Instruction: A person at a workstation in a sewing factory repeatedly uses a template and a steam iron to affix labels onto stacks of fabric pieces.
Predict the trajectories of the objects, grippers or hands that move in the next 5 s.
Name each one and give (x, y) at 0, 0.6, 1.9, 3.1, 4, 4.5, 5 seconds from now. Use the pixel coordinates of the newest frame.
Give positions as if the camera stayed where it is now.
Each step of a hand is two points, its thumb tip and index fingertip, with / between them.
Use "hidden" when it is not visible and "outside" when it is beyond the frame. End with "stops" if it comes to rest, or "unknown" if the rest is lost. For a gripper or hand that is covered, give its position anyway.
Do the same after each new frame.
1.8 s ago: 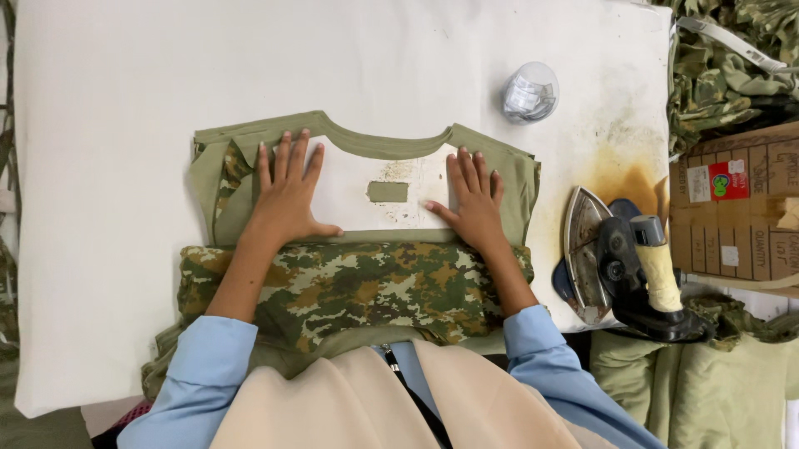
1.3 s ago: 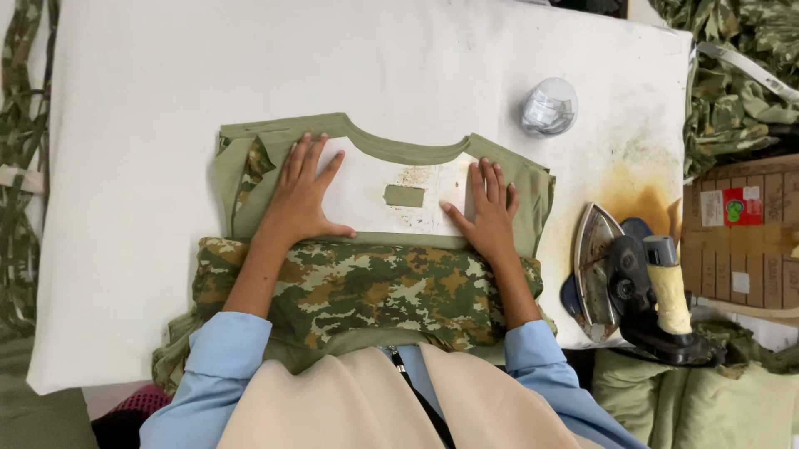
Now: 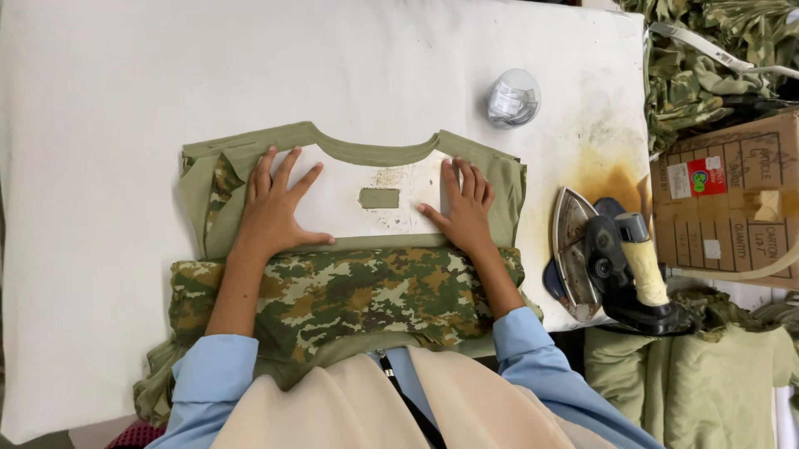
small white printed label: hidden hidden hidden (521, 88) (535, 86) (531, 84) (408, 164)
right hand: (416, 207)/(445, 163) (498, 125)/(497, 116) (510, 111)/(510, 100) (525, 98)/(524, 83) (535, 100)/(539, 70) (526, 91)/(530, 85) (417, 166)/(415, 160)

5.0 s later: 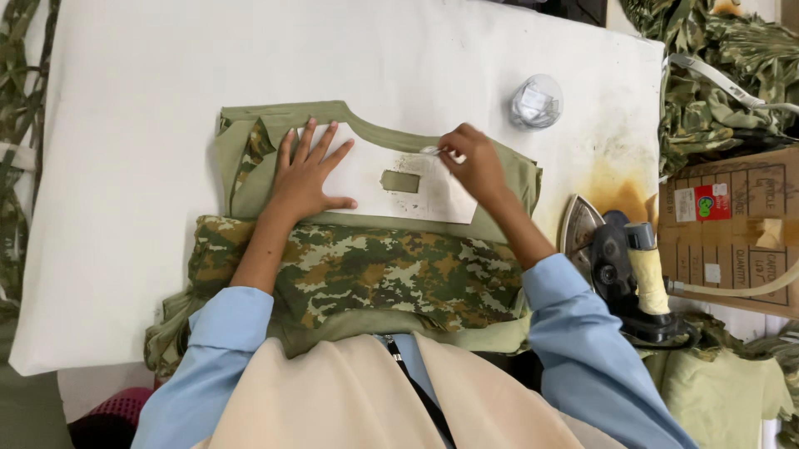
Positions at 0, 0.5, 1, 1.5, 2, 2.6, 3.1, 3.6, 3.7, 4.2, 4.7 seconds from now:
steam iron: (622, 266) (622, 266) (622, 266) (622, 266) (622, 266) (622, 266) (622, 266) (612, 261) (610, 259) (500, 189) (417, 178)
small white printed label: (432, 151) (389, 172) (396, 178) stops
right hand: (441, 153)/(440, 146) (398, 197)/(395, 178) (394, 210)/(396, 184) (398, 213)/(399, 186) (395, 211)/(398, 184) (398, 211)/(397, 185) (409, 211)/(408, 186) (618, 234)/(651, 232) (619, 231)/(638, 235) (489, 198)/(511, 170) (400, 191)/(412, 159)

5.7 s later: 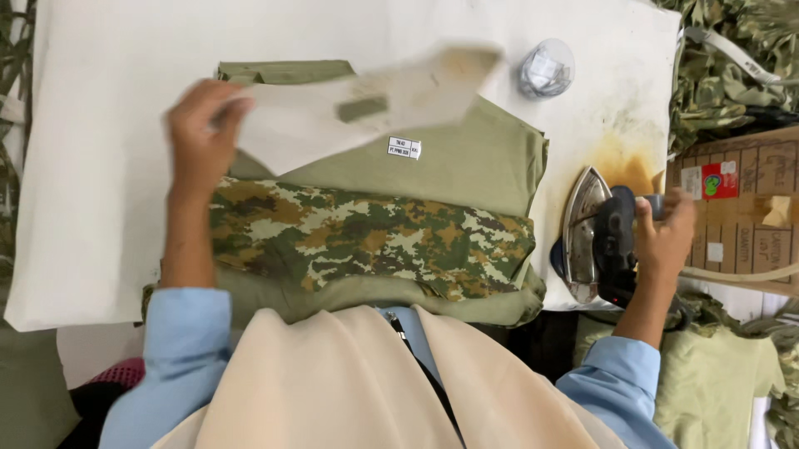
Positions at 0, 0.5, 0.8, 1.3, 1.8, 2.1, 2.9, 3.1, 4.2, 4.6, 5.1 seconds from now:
white card template with cutout: (350, 112) (147, 181) (147, 181) (147, 181) (147, 181) (147, 181) (147, 181) (147, 181) (396, 150) stops
green and camouflage shirt piece: (362, 241) (362, 241) (363, 238) (365, 237) (368, 231) (389, 175) (390, 143) (391, 149) (393, 108) stops
right hand: (646, 201)/(668, 196) (446, 268)/(451, 260) (452, 253)/(459, 260) (467, 273)/(468, 273) (486, 264)/(488, 259) (542, 167)/(544, 163) (441, 179)/(469, 148) (486, 142)/(524, 116) (490, 149)/(514, 117) (443, 153)/(467, 119) (446, 153)/(469, 121)

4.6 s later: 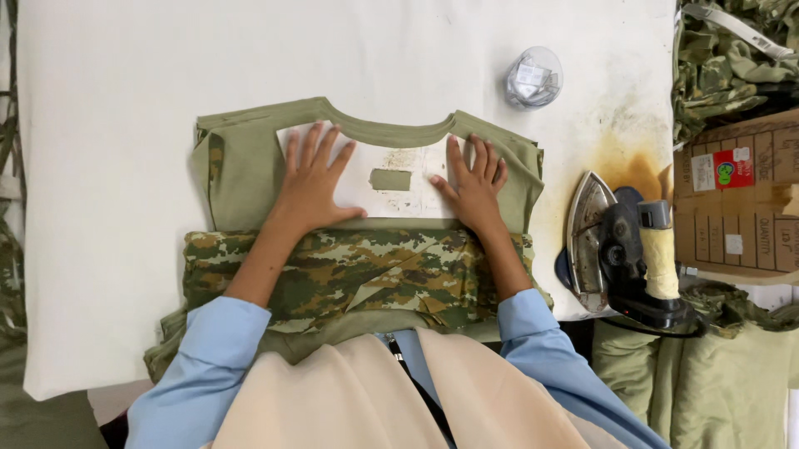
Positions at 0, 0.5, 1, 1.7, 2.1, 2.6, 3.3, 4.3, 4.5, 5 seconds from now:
left hand: (363, 215)/(355, 146) (341, 228)/(327, 145) (341, 230)/(329, 145) (344, 227)/(340, 152) (345, 219)/(340, 153) stops
right hand: (427, 177)/(449, 139) (431, 176)/(452, 140) (425, 183)/(453, 140) (428, 179)/(455, 140) (449, 167)/(465, 134) (535, 81)/(539, 67) (412, 168)/(411, 167) (392, 215)/(391, 185) (392, 214)/(392, 185) (389, 216)/(384, 190)

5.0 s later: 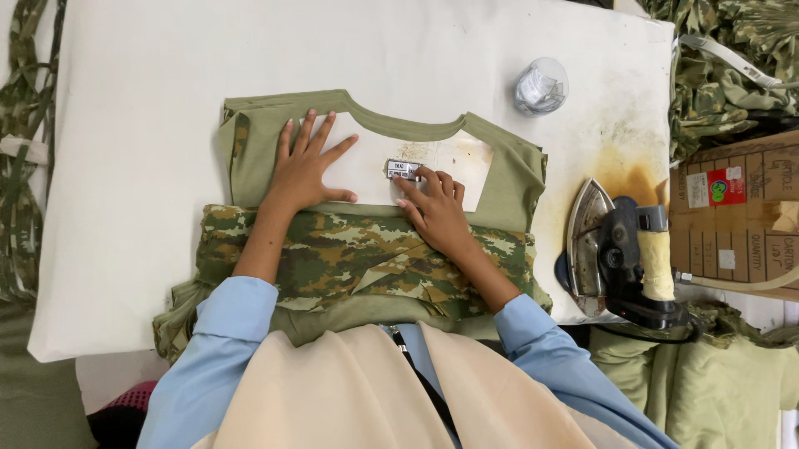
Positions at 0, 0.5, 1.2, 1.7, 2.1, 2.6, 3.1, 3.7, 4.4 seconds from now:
steam iron: (623, 254) (623, 254) (623, 254) (623, 254) (623, 254) (623, 254) (623, 254) (623, 254) (609, 230)
right hand: (401, 203)/(397, 179) (402, 201)/(397, 177) (402, 201)/(401, 176) (401, 201)/(402, 175) (404, 200)/(405, 175) (413, 197)/(411, 179) (408, 198)/(407, 180) (458, 190)/(457, 173) (611, 202)/(632, 197)

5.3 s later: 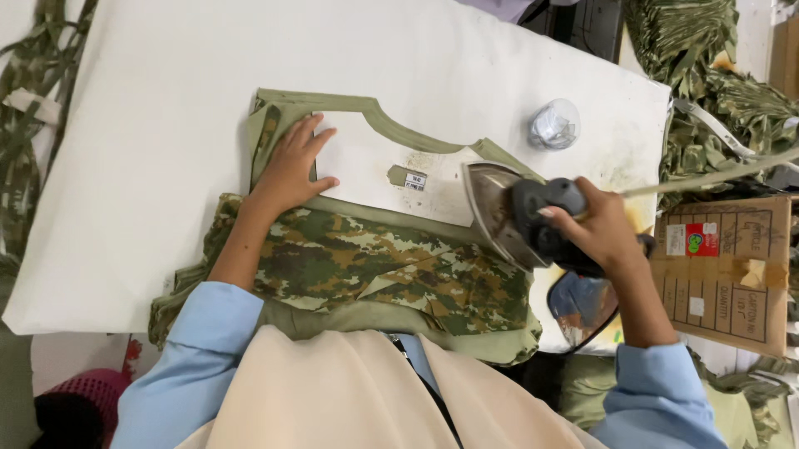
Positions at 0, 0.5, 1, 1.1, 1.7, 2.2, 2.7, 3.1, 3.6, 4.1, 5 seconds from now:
white card template with cutout: (393, 176) (403, 171) (147, 152) stops
steam iron: (537, 221) (615, 291) stops
green and camouflage shirt piece: (372, 262) (372, 262) (372, 262) (372, 262) (369, 251) (381, 253) (374, 252) (390, 241) (399, 174) stops
left hand: (337, 183)/(335, 133) (333, 123)/(330, 116) (73, 215)/(42, 210) (99, 200)/(35, 188) (364, 288)/(378, 263) (321, 280)/(319, 273) (403, 282)/(407, 261) (326, 235)/(334, 221) (381, 141)/(380, 130) (356, 167)/(355, 148) (247, 119)/(223, 99)
right hand: (543, 216)/(563, 202) (627, 262)/(642, 253) (500, 292)/(500, 273) (463, 298)/(467, 283) (503, 287)/(506, 274) (538, 279)/(529, 271) (533, 275)/(524, 274) (512, 264)/(513, 262) (486, 181)/(493, 166) (454, 215)/(486, 188) (518, 183)/(520, 172)

